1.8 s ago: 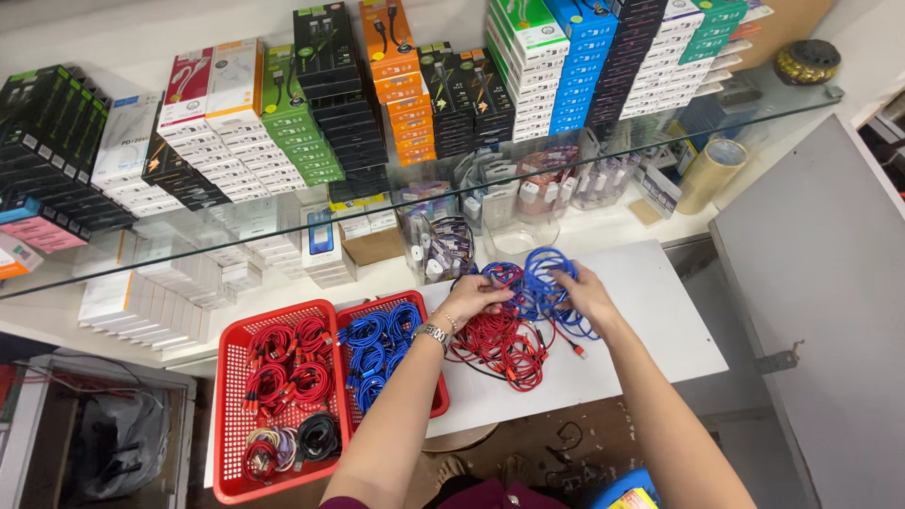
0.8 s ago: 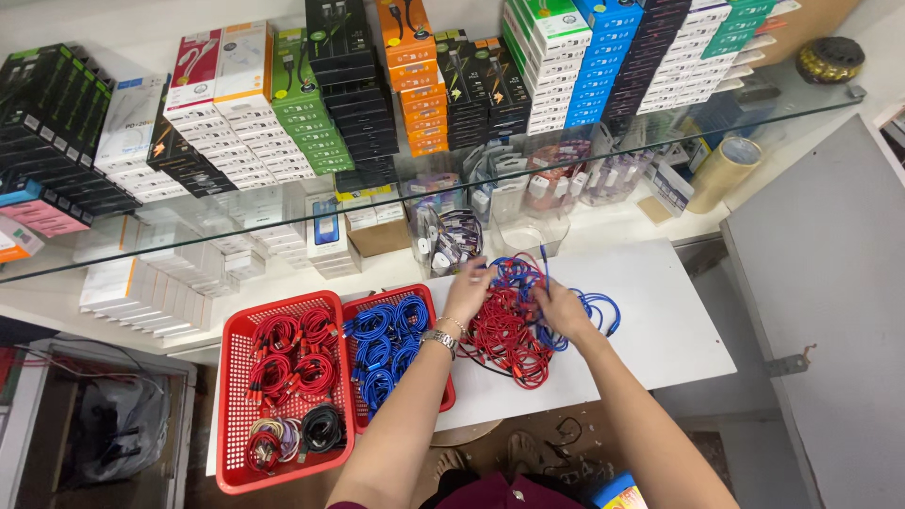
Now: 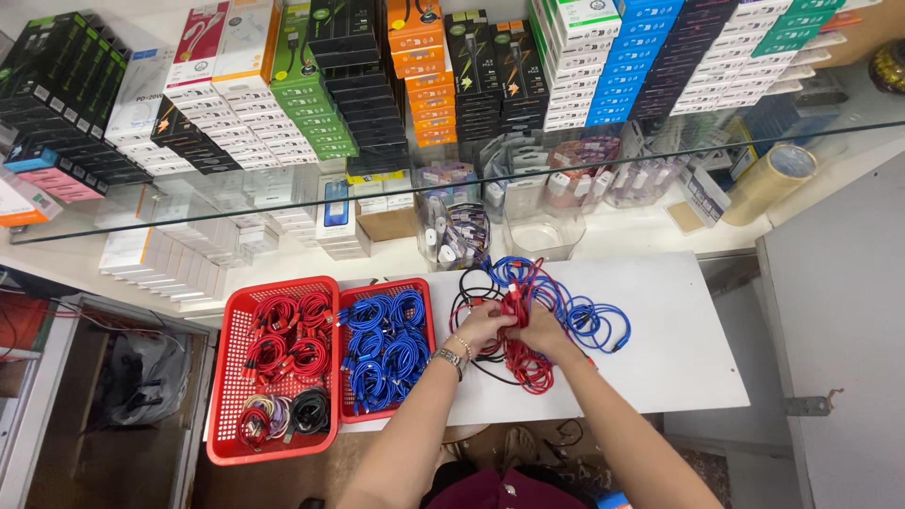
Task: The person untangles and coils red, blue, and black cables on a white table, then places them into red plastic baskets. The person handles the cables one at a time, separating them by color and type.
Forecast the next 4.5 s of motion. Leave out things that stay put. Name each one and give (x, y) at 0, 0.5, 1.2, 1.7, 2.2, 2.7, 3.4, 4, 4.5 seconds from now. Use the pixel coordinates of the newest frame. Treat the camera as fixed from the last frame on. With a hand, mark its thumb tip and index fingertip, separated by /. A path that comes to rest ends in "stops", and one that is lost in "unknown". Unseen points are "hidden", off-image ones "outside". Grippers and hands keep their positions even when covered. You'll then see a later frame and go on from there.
bunch of red cables: (523, 331) (541, 306) (548, 302) (541, 324) (555, 312) (552, 318) (558, 311) stops
left hand: (516, 319)/(507, 319) (473, 270)/(481, 264) (467, 269)/(466, 256) (507, 281)/(517, 290) (462, 292)/(460, 273) (495, 273)/(504, 267) (503, 281)/(502, 274) (478, 323)/(467, 332) (490, 250)/(493, 244)
right hand: (503, 334)/(515, 308) (558, 298)/(553, 291) (594, 281)/(584, 288) (558, 289)/(580, 261) (615, 228)/(601, 229) (546, 313)/(544, 304) (588, 298)/(605, 275) (491, 348)/(487, 332) (503, 267)/(501, 280)

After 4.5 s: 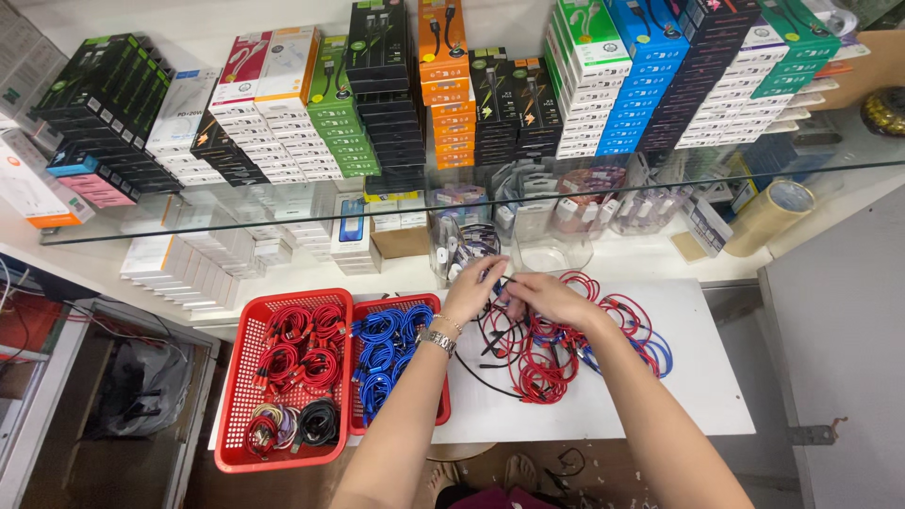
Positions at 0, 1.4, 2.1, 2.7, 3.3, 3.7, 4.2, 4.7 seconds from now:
black cable: (498, 300) (529, 276) (516, 276) (532, 290) (567, 282) (489, 284) (484, 278) (468, 303)
left hand: (500, 267)/(503, 262) (460, 298)/(466, 312) (503, 273)/(511, 294) (502, 299)/(493, 309) (491, 298)/(494, 315) (475, 262)/(489, 274) (460, 263)/(489, 263) (473, 263)/(480, 271)
right hand: (513, 284)/(510, 297) (615, 244)/(603, 251) (521, 283)/(512, 276) (577, 248)/(558, 265) (658, 247)/(647, 259) (511, 292)/(499, 292) (549, 273)/(546, 274) (490, 322)/(485, 322)

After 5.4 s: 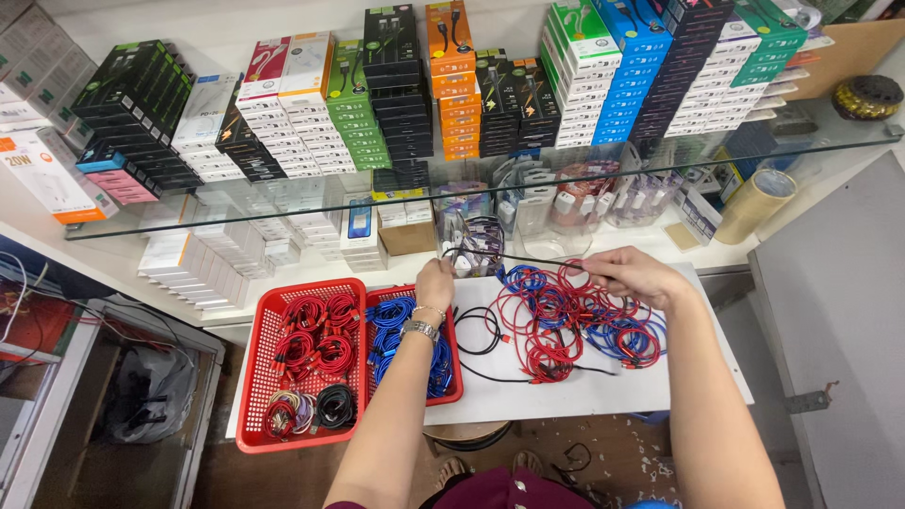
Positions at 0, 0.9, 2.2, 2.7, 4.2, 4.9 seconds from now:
black cable: (488, 256) (502, 278) (511, 274) (484, 250) (498, 270) (499, 269)
left hand: (447, 258)/(449, 273) (499, 250)/(515, 262) (504, 272)/(503, 294) (443, 232)/(452, 240) (485, 261)/(490, 277) (497, 267)/(496, 282)
right hand: (586, 265)/(573, 270) (526, 282)/(525, 255) (532, 271)/(525, 281) (551, 278)/(541, 289) (537, 259)/(531, 258) (509, 264)/(502, 268)

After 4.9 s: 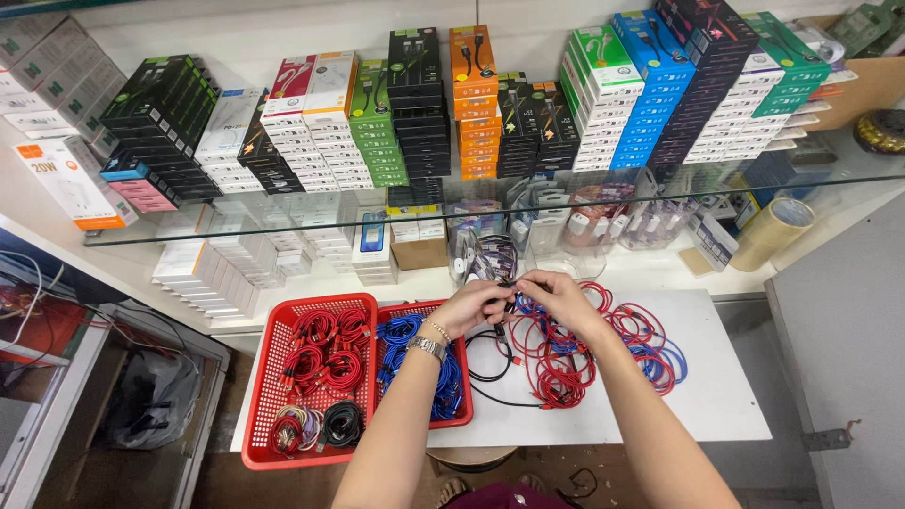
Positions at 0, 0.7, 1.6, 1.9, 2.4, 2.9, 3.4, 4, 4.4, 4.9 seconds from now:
black cable: (509, 288) (511, 292) (516, 284) (517, 282) (519, 280) (526, 289) (494, 298) (393, 344) (332, 383) (326, 414)
left hand: (506, 286)/(505, 301) (498, 286)/(502, 288) (512, 285)/(509, 275) (511, 285)/(507, 277) (508, 278)/(513, 276) (516, 286)/(515, 282) (492, 297)/(488, 289) (384, 349)/(379, 335) (321, 389)/(317, 383) (314, 416)/(310, 410)
right hand: (519, 283)/(512, 287) (535, 296)/(528, 287) (531, 291)/(538, 300) (516, 298)/(526, 288) (537, 289)/(534, 283) (540, 294)/(542, 283) (507, 305)/(505, 284) (410, 335)/(402, 326) (348, 372)/(344, 362) (343, 400)/(338, 394)

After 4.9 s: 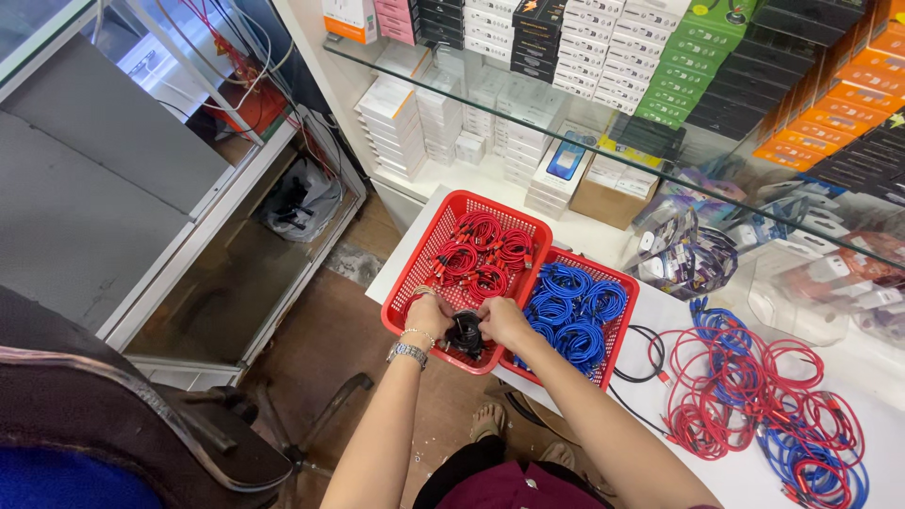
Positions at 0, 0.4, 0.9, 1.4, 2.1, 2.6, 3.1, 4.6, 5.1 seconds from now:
black cable: (636, 356) (636, 356) (636, 356) (625, 358) (701, 325) (780, 353) (740, 353) (740, 320) (733, 313)
left hand: (449, 322)/(448, 315) (489, 288)/(487, 283) (586, 299)/(585, 296) (660, 334)/(661, 335) (746, 316)/(743, 323) (817, 367)/(809, 364) (783, 355)/(773, 357) (760, 321)/(747, 344) (779, 295)/(796, 306)
right hand: (483, 326)/(480, 317) (497, 295)/(496, 289) (590, 304)/(588, 300) (661, 364)/(653, 353) (804, 361)/(787, 347) (848, 395)/(818, 390) (891, 425)/outside (842, 380)/(817, 369) (719, 378)/(693, 374)

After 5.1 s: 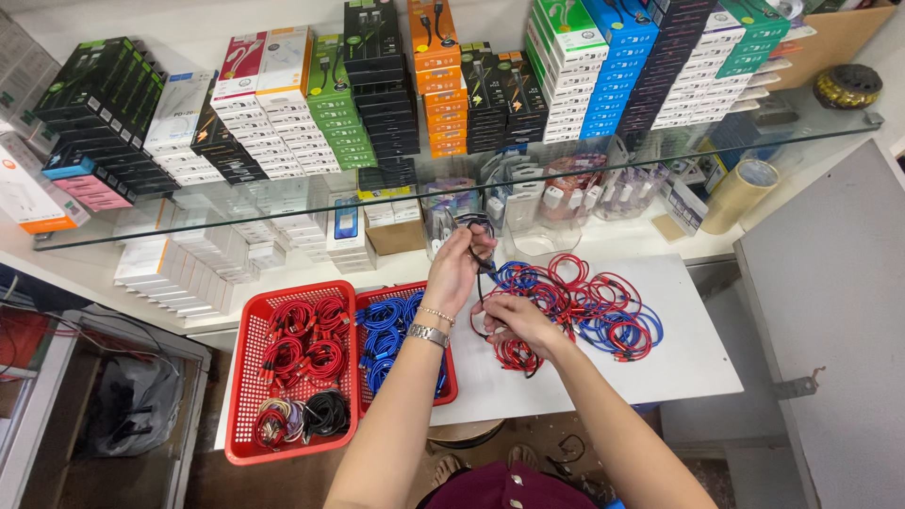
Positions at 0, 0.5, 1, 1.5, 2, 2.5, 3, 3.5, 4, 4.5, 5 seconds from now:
black cable: (479, 254) (509, 268) (475, 264) (491, 267) (487, 257) (498, 258) (483, 255) (501, 289) (473, 254) (515, 272) (486, 254)
left hand: (466, 230)/(480, 230) (496, 265)/(507, 283) (488, 259)/(481, 261) (470, 274)/(466, 286) (468, 236)/(482, 247) (471, 235)/(493, 239) (462, 228)/(478, 230) (501, 278)/(503, 300) (487, 247)/(480, 249) (509, 259)/(515, 275) (501, 259)/(491, 260)
right hand: (487, 305)/(475, 314) (536, 249)/(532, 250) (506, 287)/(498, 294) (575, 261)/(566, 274) (524, 285)/(518, 272) (533, 265)/(508, 265) (501, 299)/(495, 309) (528, 275)/(523, 277) (489, 313)/(478, 321) (533, 264)/(525, 266) (489, 308)/(487, 317)

